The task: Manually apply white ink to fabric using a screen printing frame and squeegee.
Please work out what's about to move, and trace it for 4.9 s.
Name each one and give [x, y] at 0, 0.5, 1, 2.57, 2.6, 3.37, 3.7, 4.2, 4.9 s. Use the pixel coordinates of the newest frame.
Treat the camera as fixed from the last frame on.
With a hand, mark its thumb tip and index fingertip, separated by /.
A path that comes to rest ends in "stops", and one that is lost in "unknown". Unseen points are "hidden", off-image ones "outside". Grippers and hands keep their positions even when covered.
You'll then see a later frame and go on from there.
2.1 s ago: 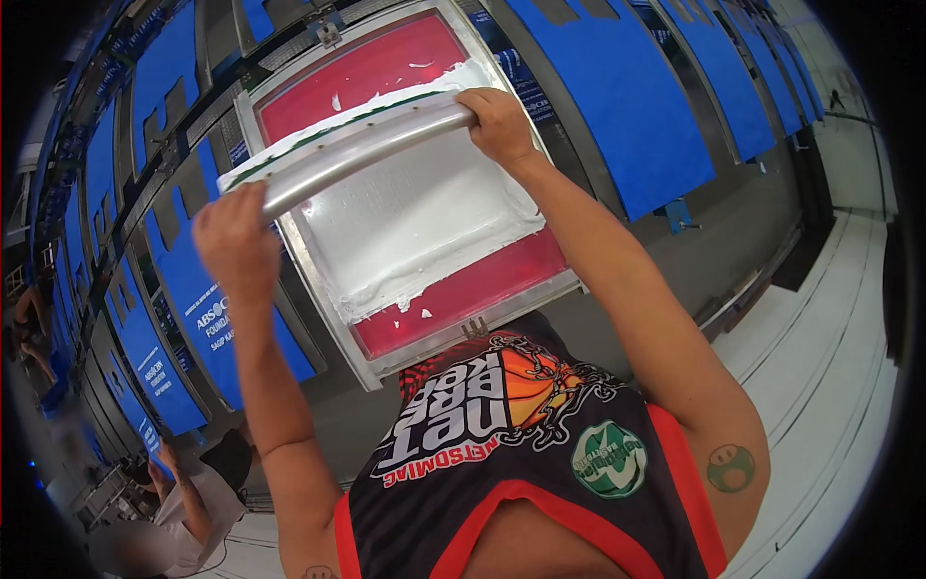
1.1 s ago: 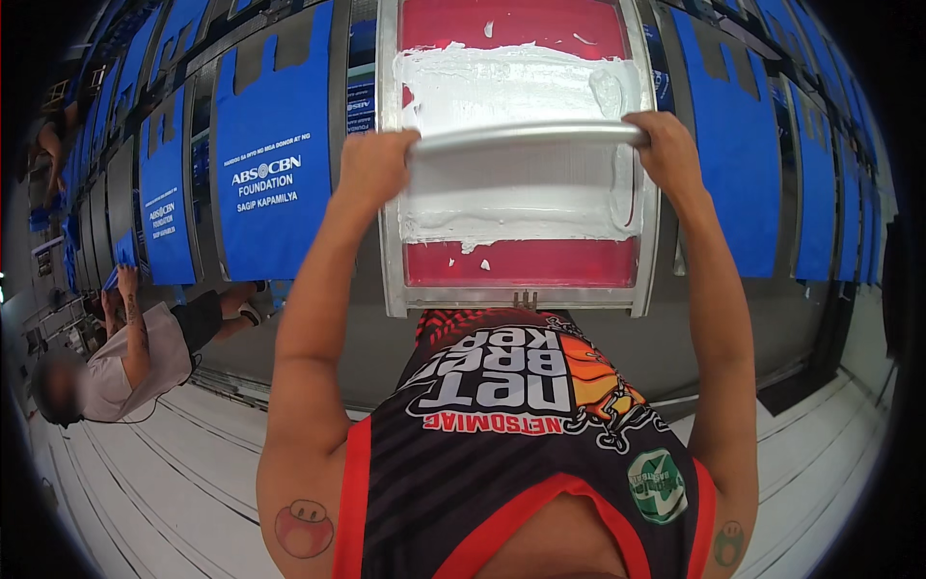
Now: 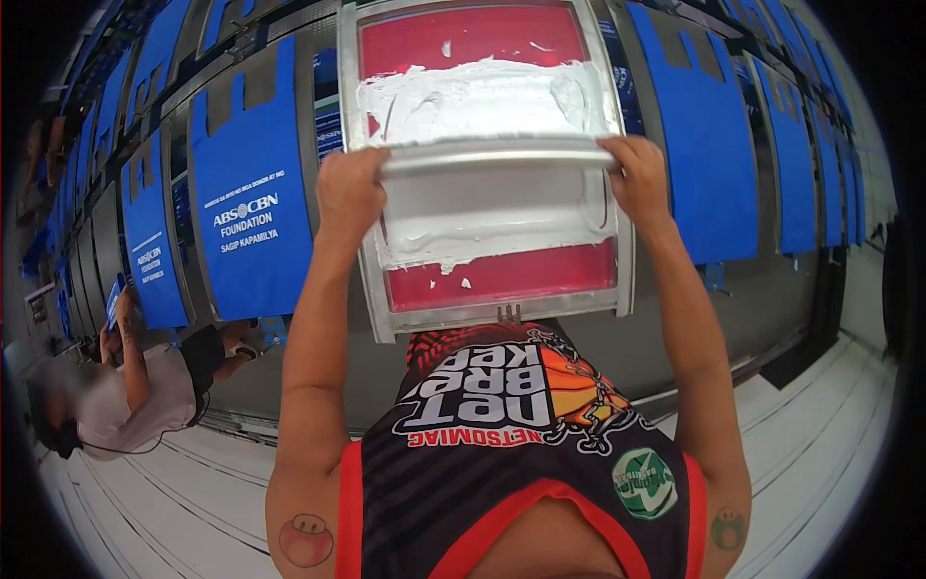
aluminum-handled squeegee: [495, 153] [505, 256] [493, 160] [464, 66] [466, 61] [465, 35] [474, 99] [502, 235] [491, 224]
metal screen printing frame with red mesh: [486, 159] [486, 159] [486, 159] [486, 159] [486, 159] [482, 169] [488, 167] [492, 152] [515, 152]
left hand: [372, 171]/[388, 155] [374, 276]/[392, 253] [374, 179]/[381, 163] [461, 79]/[459, 53] [461, 81]/[459, 54] [462, 59]/[460, 33] [465, 108]/[467, 83] [467, 249]/[477, 228] [372, 263]/[350, 226]
right hand: [622, 163]/[605, 144] [621, 248]/[611, 232] [599, 151]/[596, 146] [576, 138]/[584, 127] [569, 173]/[573, 168] [511, 337]/[506, 340] [504, 327]/[501, 332] [502, 321]/[499, 325] [651, 241]/[632, 249]

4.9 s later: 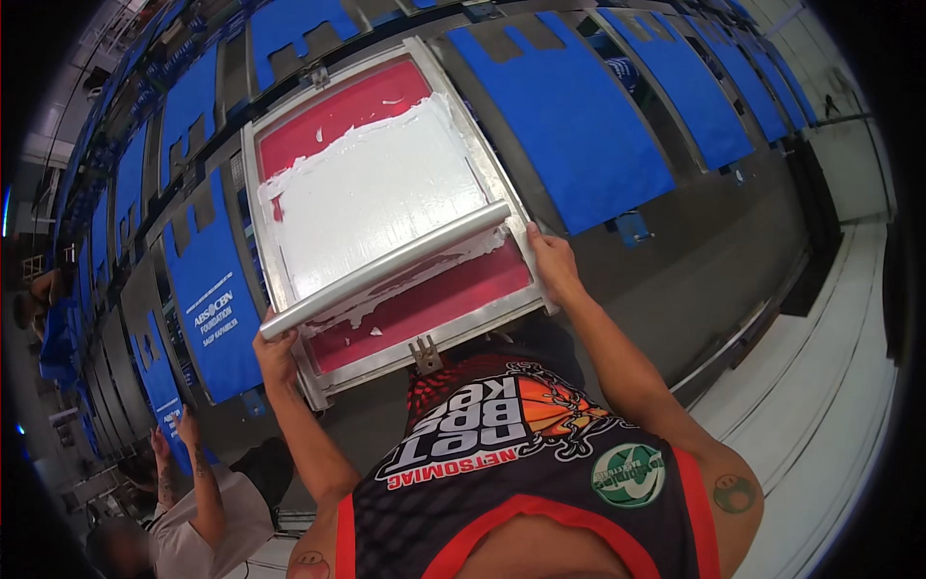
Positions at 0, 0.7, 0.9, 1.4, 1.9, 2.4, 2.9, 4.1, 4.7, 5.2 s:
aluminum-handled squeegee: [388, 272] [570, 155] [571, 155] [612, 170] [553, 94] [606, 184] [554, 103] [545, 77] [530, 49] [596, 163]
metal screen printing frame with red mesh: [385, 206] [575, 124] [571, 132] [566, 130] [566, 130] [566, 130] [566, 130] [566, 130] [568, 139] [563, 127]
left hand: [297, 328]/[277, 304] [496, 194]/[478, 183] [504, 198]/[486, 189] [526, 207]/[517, 183] [482, 113]/[489, 106] [532, 233]/[534, 216] [477, 132]/[471, 122] [543, 83]/[532, 70] [530, 63]/[518, 50] [585, 168]/[588, 159]
right hand: [533, 226]/[530, 244] [667, 151]/[660, 170] [664, 145]/[657, 162] [661, 136]/[662, 111] [614, 87]/[607, 81] [667, 160]/[659, 154] [623, 92]/[615, 86] [614, 68]/[620, 55] [642, 249]/[639, 262] [625, 250]/[621, 258]

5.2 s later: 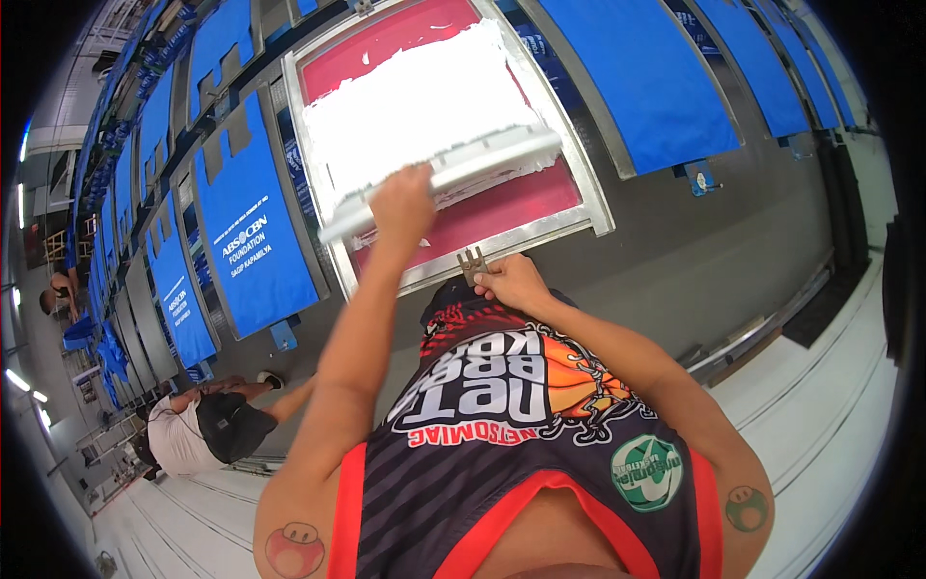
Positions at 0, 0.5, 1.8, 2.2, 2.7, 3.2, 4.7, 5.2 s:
aluminum-handled squeegee: [440, 178] [431, 186] [631, 87] [632, 98] [658, 87] [658, 87] [636, 68] outside
metal screen printing frame with red mesh: [431, 127] [421, 139] [616, 63] [618, 76] [629, 68] stops
left hand: [420, 188]/[428, 174] [331, 244]/[307, 223] [570, 108]/[545, 102] [567, 119]/[542, 113] [583, 100]/[581, 82] [585, 106]/[594, 88] [561, 86]/[566, 77] [589, 3]/outside
right hand: [481, 278]/[481, 284] [550, 191]/[555, 210] [727, 95]/[715, 110] [728, 100]/[717, 116] [717, 89]/[711, 79] [713, 83]/[703, 69] [696, 66]/[689, 60] [701, 140]/[705, 156]

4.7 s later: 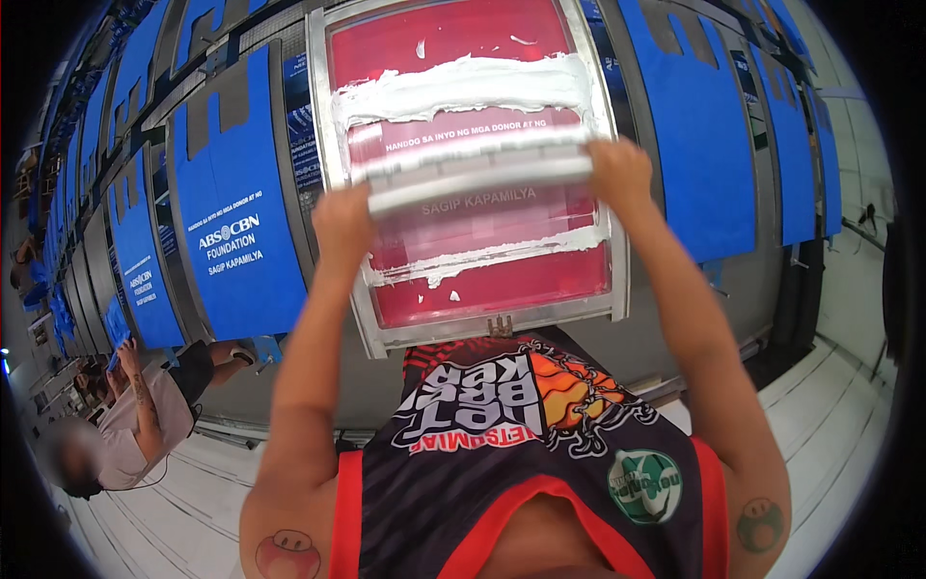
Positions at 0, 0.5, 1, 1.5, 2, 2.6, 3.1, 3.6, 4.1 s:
aluminum-handled squeegee: [477, 172] [446, 58] [446, 27] [473, 188] [457, 99] [490, 253] [472, 88] [473, 100] [454, 41]
metal screen printing frame with red mesh: [469, 165] [469, 165] [488, 185] [478, 156] [478, 154] [475, 167] stops
left hand: [360, 202]/[369, 190] [439, 74]/[434, 44] [441, 47]/[429, 22] [452, 196]/[465, 178] [436, 111]/[450, 89] [460, 254]/[474, 237] [368, 124]/[361, 117] [367, 131]/[363, 124] [447, 62]/[440, 36]
right hand: [595, 165]/[587, 155] [531, 282]/[546, 289] [504, 355]/[497, 355] [496, 329]/[494, 330] [496, 333]/[493, 332] [589, 227]/[607, 209] [575, 85]/[572, 79] [576, 100]/[574, 91] [519, 337]/[533, 338]

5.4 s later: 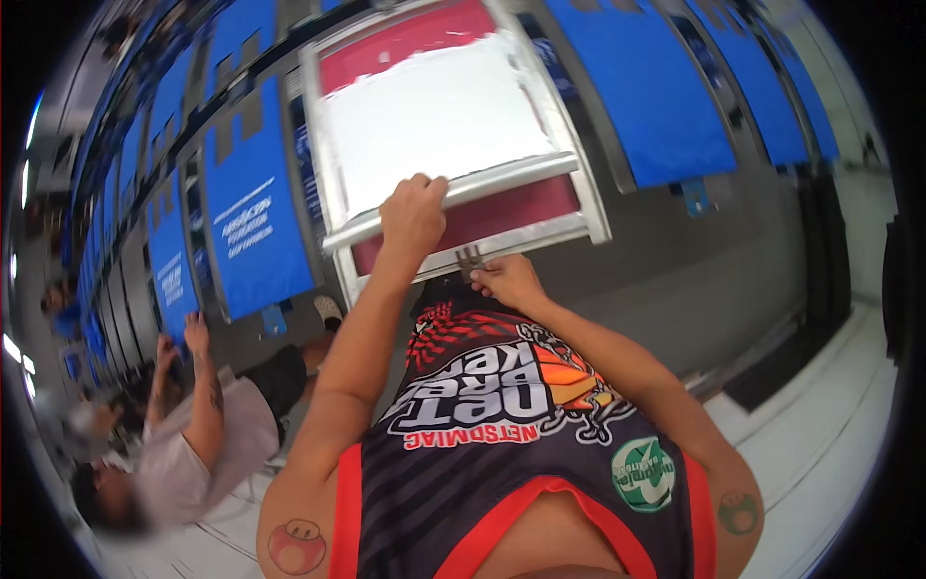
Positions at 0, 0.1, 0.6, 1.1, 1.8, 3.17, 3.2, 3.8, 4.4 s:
aluminum-handled squeegee: [451, 193] [455, 176] [461, 174] [604, 147] [610, 134] [617, 161] [618, 161] [618, 161] [623, 176]
metal screen printing frame with red mesh: [437, 123] [444, 120] [443, 129] [597, 101] [587, 99] stops
left hand: [433, 202]/[441, 189] [414, 194]/[415, 168] [369, 219]/[358, 200] [503, 158]/[484, 140] [533, 156]/[515, 144] [542, 183]/[548, 162] [545, 183]/[550, 162] [541, 178]/[544, 168] [532, 198]/[535, 176]
right hand: [476, 274]/[478, 281] [485, 271]/[487, 277] [606, 159]/[593, 180] [713, 168]/[698, 186] [711, 156]/[703, 159] [705, 165]/[689, 130] [705, 164]/[689, 128] [706, 158]/[690, 123] [700, 168]/[692, 157]

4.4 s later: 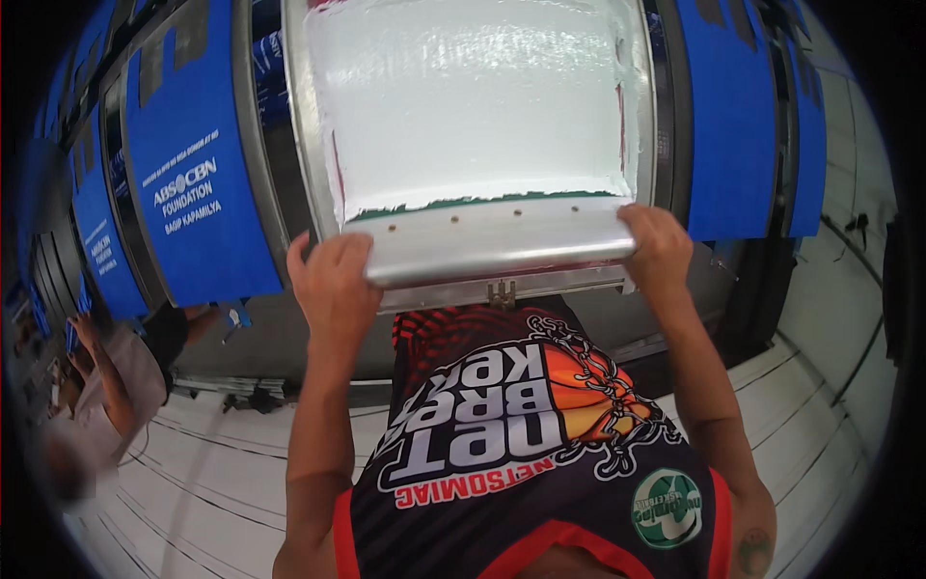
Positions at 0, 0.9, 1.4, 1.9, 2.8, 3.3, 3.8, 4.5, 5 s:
aluminum-handled squeegee: [499, 243] [498, 56] [501, 76] outside outside [509, 237] [512, 191] [699, 187] [719, 181]
metal screen printing frame with red mesh: [475, 109] [475, 109] [475, 109] [475, 109] [482, 128] [471, 99] [481, 105] [700, 122] [690, 107]
left hand: [367, 267]/[369, 243] [349, 83]/[338, 53] [332, 103]/[342, 70] outside outside [480, 253]/[494, 238] [355, 236]/[326, 200] [618, 185]/[590, 133] [638, 177]/[621, 153]
right hand: [631, 230]/[624, 216] [634, 79]/[633, 57] [641, 95]/[634, 80] [568, 206]/[574, 206] [505, 301]/[498, 302] [499, 297]/[497, 295] [684, 211]/[681, 208] [776, 236]/[752, 237] [768, 208]/[748, 208]

